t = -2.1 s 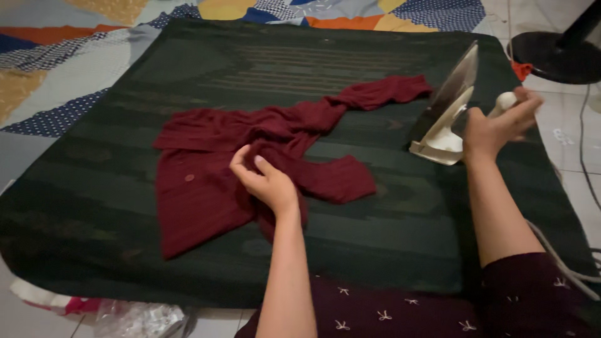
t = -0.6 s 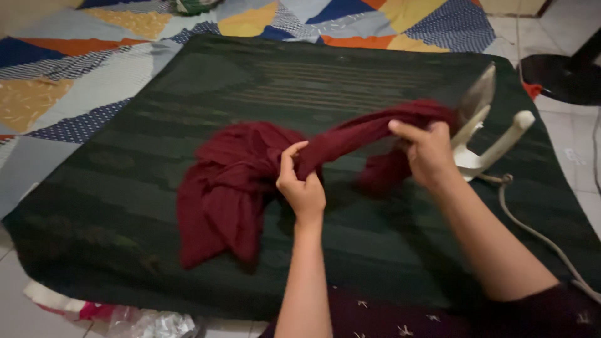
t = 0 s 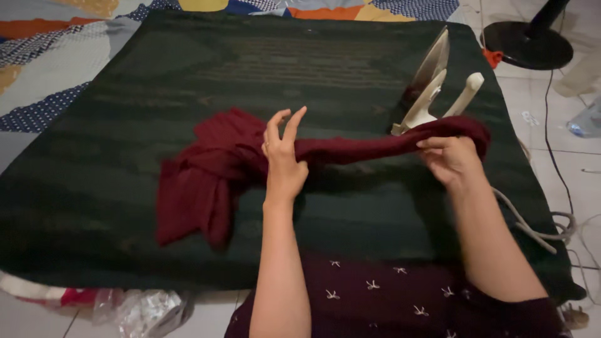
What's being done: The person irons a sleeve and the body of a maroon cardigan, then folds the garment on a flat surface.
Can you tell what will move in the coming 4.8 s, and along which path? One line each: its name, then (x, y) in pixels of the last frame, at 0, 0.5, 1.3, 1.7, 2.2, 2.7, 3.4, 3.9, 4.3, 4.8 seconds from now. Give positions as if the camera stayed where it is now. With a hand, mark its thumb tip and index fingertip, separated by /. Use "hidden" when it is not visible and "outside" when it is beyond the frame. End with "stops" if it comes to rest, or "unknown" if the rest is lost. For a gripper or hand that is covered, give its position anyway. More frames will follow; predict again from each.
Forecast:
maroon cardigan: (239, 164) (248, 177) (294, 167) (294, 174) (280, 190) (282, 171) (276, 175) (273, 175) (260, 174) (262, 178)
left hand: (295, 163)/(304, 111) (308, 135)/(302, 135) (279, 128)/(284, 122) (283, 140)/(267, 147) (294, 156)/(281, 151) (271, 140)/(261, 144) (372, 195)/(383, 180) (378, 198)/(377, 178) (319, 166)/(293, 140) (321, 173)/(295, 146)
right hand: (422, 140)/(425, 131) (415, 145)/(417, 159) (382, 180)/(377, 164) (437, 153)/(433, 147) (440, 179)/(447, 180) (465, 167)/(467, 166) (467, 179)/(460, 151) (480, 187)/(466, 171) (461, 134)/(485, 111) (446, 94)/(456, 97)

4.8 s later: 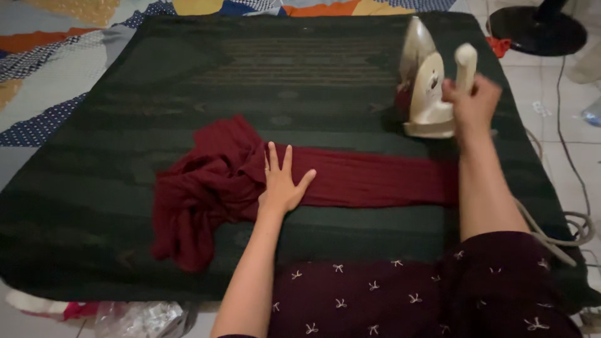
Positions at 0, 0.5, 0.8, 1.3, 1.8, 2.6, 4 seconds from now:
maroon cardigan: (254, 180) (230, 181) (266, 175) (262, 179) stops
cream clothes iron: (430, 86) (373, 159) (338, 175) (312, 168) (305, 167) (313, 172) (416, 169)
left hand: (314, 173)/(287, 146) (266, 148)/(272, 139) (256, 165)/(259, 156) (258, 162)/(261, 149) (258, 161)/(261, 148) (256, 159)/(258, 145) (355, 174)/(336, 152)
right hand: (442, 83)/(453, 86) (362, 140)/(366, 101) (312, 162)/(313, 121) (288, 146)/(296, 111) (281, 143)/(292, 111) (291, 148)/(297, 113) (405, 143)/(401, 111)

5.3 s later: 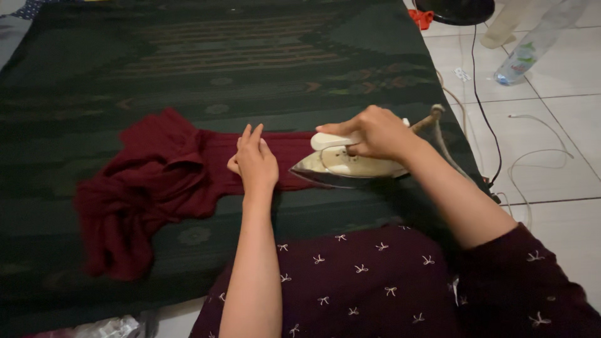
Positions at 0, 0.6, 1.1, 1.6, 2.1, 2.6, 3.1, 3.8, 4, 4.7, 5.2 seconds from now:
cream clothes iron: (349, 158) (411, 150) (354, 141) (409, 148) (300, 169) (275, 144) (353, 149) (421, 148) (425, 150) (350, 49) (361, 66)
left hand: (262, 142)/(260, 127) (294, 165)/(268, 143) (291, 164)/(261, 144) (253, 131)/(243, 125) (186, 151)/(202, 125) (175, 152)/(197, 126) (295, 153)/(280, 135) (332, 166)/(310, 138) (330, 164)/(311, 137) (300, 156)/(283, 134) (287, 153)/(278, 134)
right hand: (353, 151)/(325, 130) (415, 138)/(389, 108) (358, 122)/(333, 95) (413, 135)/(392, 103) (298, 151)/(262, 134) (267, 118)/(241, 98) (354, 118)/(332, 94) (433, 119)/(418, 90) (436, 122)/(422, 91) (364, 49)/(372, 37) (371, 84)/(378, 71)

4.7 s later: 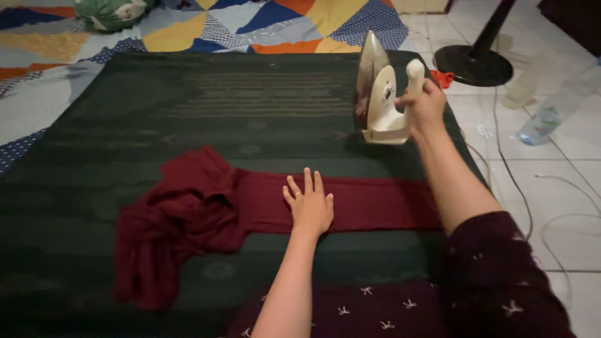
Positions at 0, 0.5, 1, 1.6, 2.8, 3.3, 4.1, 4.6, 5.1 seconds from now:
maroon cardigan: (235, 208) (235, 208) (223, 220) (227, 222) (301, 215) (332, 201) (259, 225) (257, 197) (222, 229)
cream clothes iron: (385, 99) (393, 114) (403, 114) stops
left hand: (330, 196)/(315, 172) (317, 192)/(310, 172) (262, 180)/(253, 161) (222, 216)/(204, 193) (187, 225)/(177, 198) (207, 231)/(216, 192) (85, 177)/(86, 146) outside outside
right hand: (399, 99)/(407, 89) (402, 131)/(409, 120) (354, 139)/(354, 117) (254, 188)/(241, 178) (405, 83)/(392, 53) (412, 74)/(390, 57) (398, 110)/(401, 100) (452, 34)/(444, 38) (486, 52)/(471, 23)

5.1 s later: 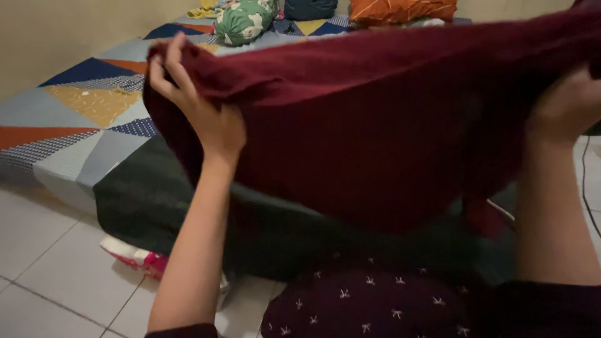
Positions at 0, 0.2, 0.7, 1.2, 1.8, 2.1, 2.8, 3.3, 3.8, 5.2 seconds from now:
maroon cardigan: (371, 122) (365, 149) (338, 136) (330, 142) (330, 140) (324, 148) (324, 150) (319, 151) stops
cream clothes iron: (483, 131) (483, 131) (483, 131) (483, 131) (483, 131) (483, 131) (483, 131) (483, 131) (483, 131) (480, 103)
left hand: (221, 78)/(183, 45) (229, 101)/(217, 76) (286, 104)/(256, 86) (301, 181)/(291, 160) (279, 200)/(293, 180) (263, 211)/(280, 192) (284, 211)/(286, 199) (339, 181)/(328, 163) (406, 168)/(381, 157) (468, 138)/(470, 109)
right hand: (572, 67)/(559, 42) (540, 82)/(541, 55) (393, 100)/(413, 60) (376, 168)/(377, 151) (405, 186)/(392, 178) (418, 195)/(402, 189) (397, 193)/(398, 190) (359, 186)/(355, 168) (510, 160)/(522, 153) (501, 115)/(512, 103)

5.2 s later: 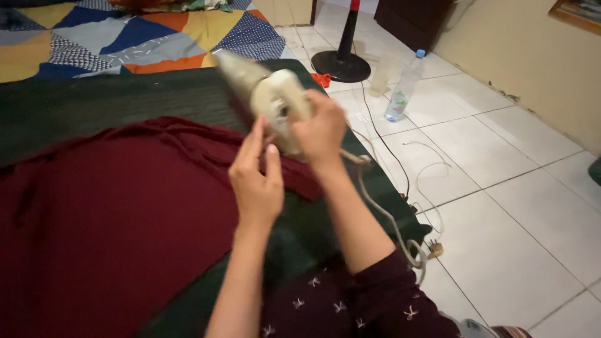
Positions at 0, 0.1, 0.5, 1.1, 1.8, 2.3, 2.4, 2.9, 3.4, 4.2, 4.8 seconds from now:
cream clothes iron: (270, 105) (221, 122) (179, 176) (179, 217) (159, 218) (138, 212) (131, 206) (155, 253) (109, 221) (91, 240) (100, 262)
left hand: (268, 148)/(260, 118) (241, 151)/(228, 121) (87, 215)/(83, 194) (103, 261)/(82, 249) (99, 263)/(81, 250) (99, 265)/(78, 252) (99, 265)/(76, 253) (35, 285)/(28, 266) (21, 286)/(6, 270) (7, 288)/(4, 274) outside
right hand: (291, 112)/(295, 100) (248, 130)/(250, 116) (177, 162)/(181, 133) (163, 207)/(150, 178) (127, 194)/(115, 179) (105, 185)/(96, 170) (98, 179)/(88, 165) (131, 235)/(115, 219) (69, 196)/(62, 181) (48, 215)/(40, 198) (67, 248)/(47, 229)

